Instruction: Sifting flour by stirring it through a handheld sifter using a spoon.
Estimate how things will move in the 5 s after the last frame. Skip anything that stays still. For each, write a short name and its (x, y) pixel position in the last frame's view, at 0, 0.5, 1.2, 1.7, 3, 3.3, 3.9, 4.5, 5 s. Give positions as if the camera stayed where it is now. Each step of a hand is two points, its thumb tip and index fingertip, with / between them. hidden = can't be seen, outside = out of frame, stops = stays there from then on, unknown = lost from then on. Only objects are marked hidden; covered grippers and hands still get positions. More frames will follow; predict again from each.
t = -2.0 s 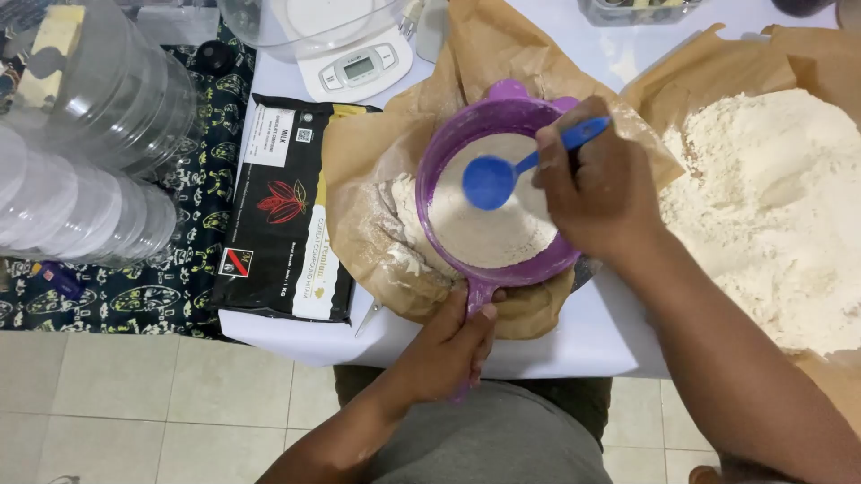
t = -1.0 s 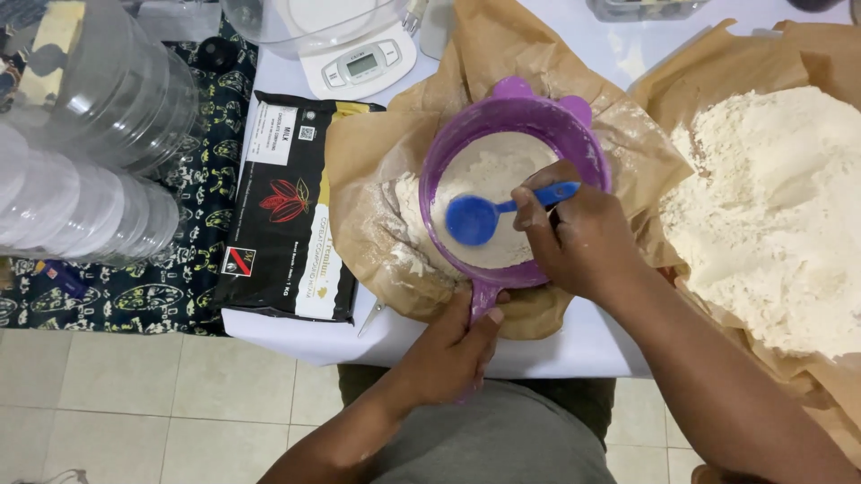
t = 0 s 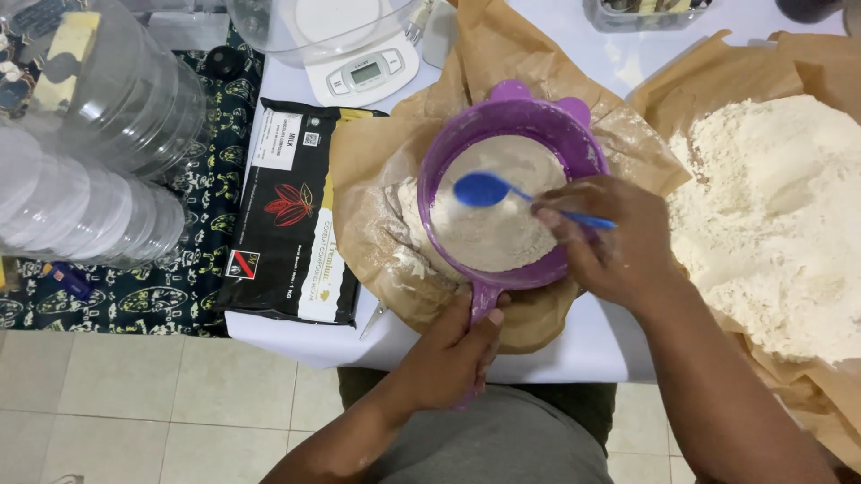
purple handheld sifter: (510, 194) (509, 190) (521, 191) (522, 192) (512, 178) (511, 180) (516, 173) (545, 178) (511, 159)
blue plastic spoon: (529, 200) (509, 238) (543, 219) (529, 240) (560, 203) (575, 192) (579, 207) (541, 184) (590, 152)
left hand: (500, 312)/(511, 311) (496, 309)/(506, 308) (499, 317)/(510, 306) (503, 319)/(514, 308) (499, 300)/(506, 302) (503, 304)/(505, 310) (506, 303)/(503, 310) (523, 318)/(517, 317) (501, 303)/(503, 285)
right hand: (543, 210)/(535, 211) (531, 250)/(520, 246) (569, 235)/(551, 236) (542, 255)/(536, 249) (579, 221)/(565, 217) (595, 211)/(582, 207) (604, 221)/(589, 216) (561, 208)/(540, 191) (611, 186)/(592, 162)

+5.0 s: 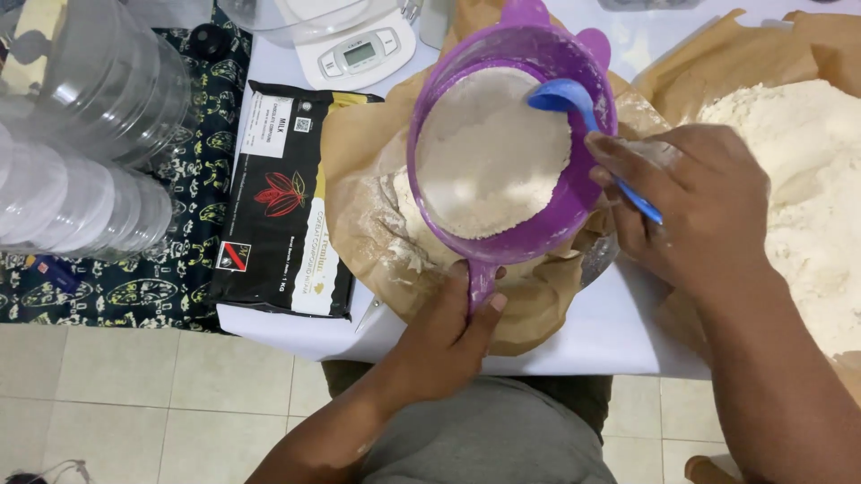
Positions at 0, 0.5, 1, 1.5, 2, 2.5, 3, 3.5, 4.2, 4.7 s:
purple handheld sifter: (511, 145) (508, 159) (504, 169) (517, 171) (503, 152) (483, 146) (527, 168) (527, 156) (492, 145) (497, 150)
blue plastic spoon: (596, 138) (539, 219) (548, 150) (649, 142) (686, 149) (726, 152) (734, 158) (720, 173) (816, 149) outside
left hand: (500, 298)/(502, 278) (510, 297)/(503, 303) (497, 295)/(497, 302) (499, 303)/(510, 295) (481, 288)/(498, 281) (479, 288)/(494, 283) (489, 306)/(503, 280) (484, 298)/(494, 295) (465, 283)/(479, 270) (464, 283)/(481, 273)
right hand: (617, 174)/(598, 149) (554, 205)/(547, 235) (565, 178)/(551, 165) (685, 176)/(668, 149) (733, 181)/(714, 152) (785, 188)/(766, 162) (798, 195)/(775, 170) (772, 202)/(751, 177) outside/(845, 193) outside

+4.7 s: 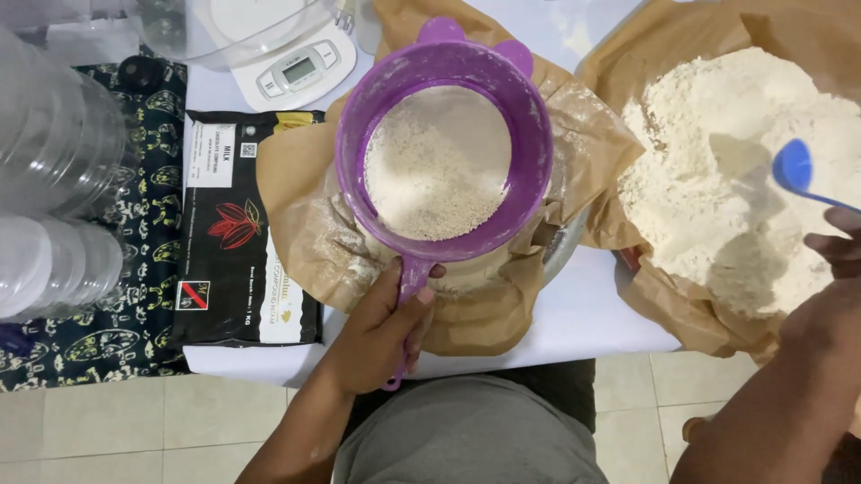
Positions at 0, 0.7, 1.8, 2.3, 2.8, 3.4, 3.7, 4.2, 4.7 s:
purple handheld sifter: (443, 151) (445, 156) (446, 154) (451, 156) (445, 158) (447, 163) (449, 166) (454, 167) (463, 177)
blue plastic spoon: (821, 196) (718, 207) (670, 208) (676, 210) (678, 218) (705, 220) (722, 213) (746, 156) (521, 140)
left hand: (426, 290)/(445, 276) (428, 289)/(444, 278) (428, 288)/(444, 277) (432, 285)/(446, 276) (429, 284)/(445, 274) (429, 287)/(446, 274) (431, 294)/(446, 278) (439, 299)/(449, 287) (452, 306)/(447, 308)
right hand: outside/(827, 225) (804, 211)/(748, 208) (699, 212)/(682, 212) (697, 219)/(687, 214) (698, 238)/(696, 228) (730, 248)/(735, 242) (761, 235)/(766, 236) (813, 200)/(800, 178) (545, 135)/(537, 138)

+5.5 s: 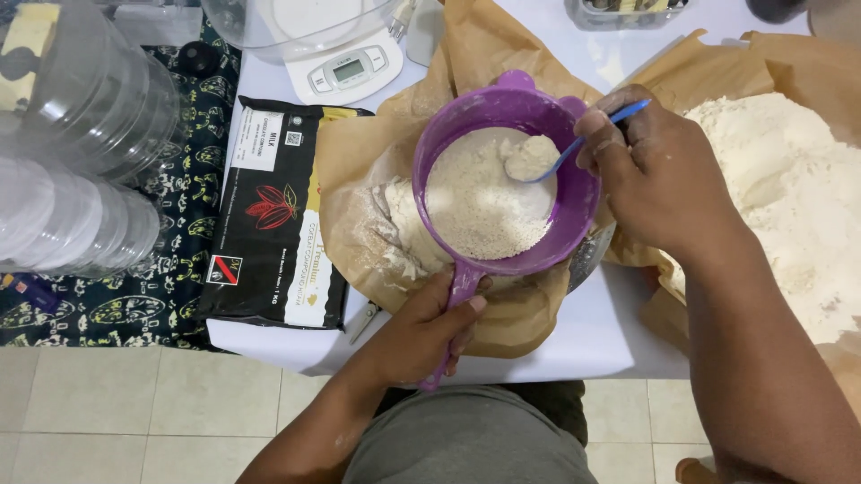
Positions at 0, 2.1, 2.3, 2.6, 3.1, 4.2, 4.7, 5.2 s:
blue plastic spoon: (573, 148) (787, 134) (806, 204) (805, 248) (700, 247) (783, 109) (763, 156) (766, 174)
left hand: (482, 302)/(478, 303) (475, 302)/(483, 297) (475, 303)/(484, 296) (468, 304)/(482, 289) (472, 307)/(481, 304) (473, 305)/(481, 297) (474, 305)/(485, 295) (476, 307)/(466, 319)
right hand: (588, 118)/(588, 138) outside/(837, 176) (834, 259)/(827, 244) (857, 281)/(825, 257) (728, 266)/(712, 254) (837, 110)/(812, 109) (822, 148)/(788, 152) (844, 151)/(798, 164)

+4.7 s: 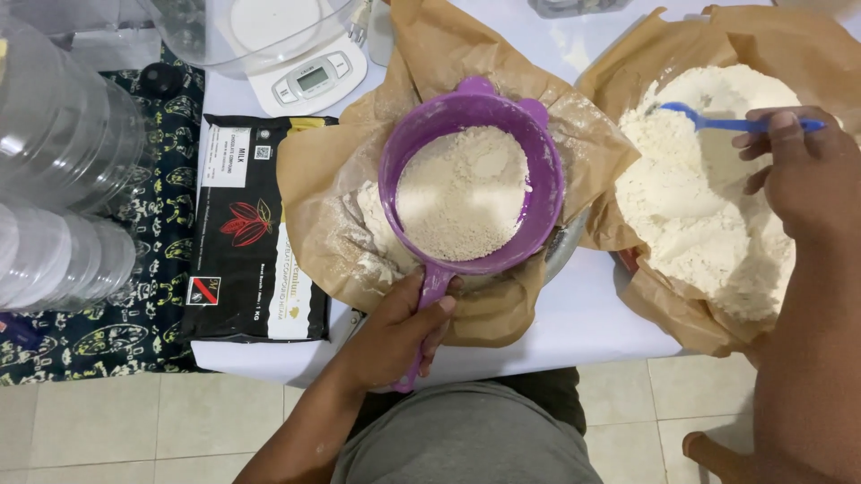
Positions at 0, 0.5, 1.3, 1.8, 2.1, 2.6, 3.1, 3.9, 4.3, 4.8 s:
purple handheld sifter: (470, 183) (470, 185) (472, 187) (474, 190) (486, 190) (484, 187) (461, 190) (454, 176) (459, 169) (452, 169)
blue plastic spoon: (733, 125) (739, 143) (777, 162) (797, 173) (742, 163) (582, 136) (490, 175) (439, 207) (549, 167) (472, 239)
left hand: (453, 300)/(464, 289) (455, 302)/(446, 315) (452, 306)/(465, 296) (455, 313)/(465, 303) (460, 320)/(474, 302) (462, 319)/(474, 303) (449, 316)/(460, 305) (448, 304)/(458, 292) (444, 297)/(457, 287) (443, 301)/(457, 284)
right hand: (789, 112)/(758, 118) (814, 113)/(770, 130) unknown

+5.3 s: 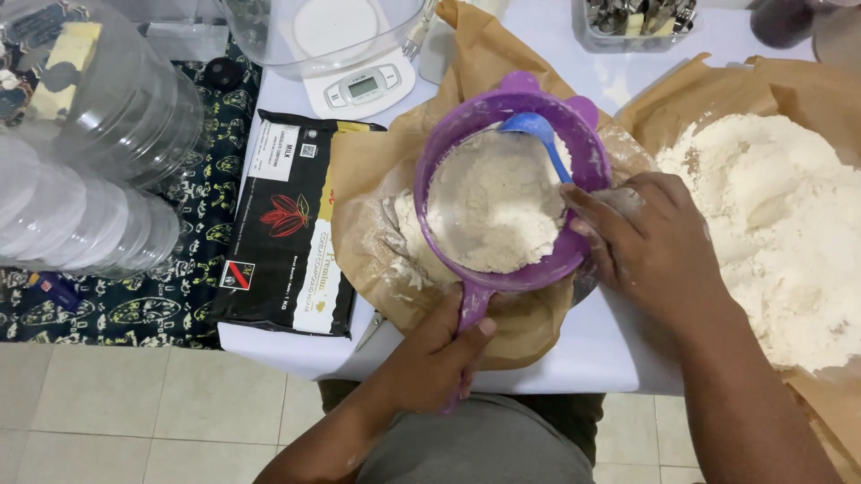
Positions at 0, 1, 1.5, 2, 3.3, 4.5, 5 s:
purple handheld sifter: (511, 191) (497, 180) (504, 196) (494, 188) (504, 199) stops
blue plastic spoon: (556, 159) (497, 247) (568, 223) (545, 170) (544, 172) (496, 250) (542, 187)
left hand: (491, 325)/(497, 307) (483, 305)/(497, 306) (506, 353)/(508, 319) (498, 350)/(501, 326) (520, 372)/(514, 391) (500, 378)/(525, 373) (505, 370)/(525, 363)
right hand: (587, 227)/(568, 193) (529, 280)/(518, 265) (609, 269)/(590, 248) (583, 197)/(575, 188) (571, 210)/(567, 200) (535, 281)/(527, 268) (546, 239)/(546, 217)

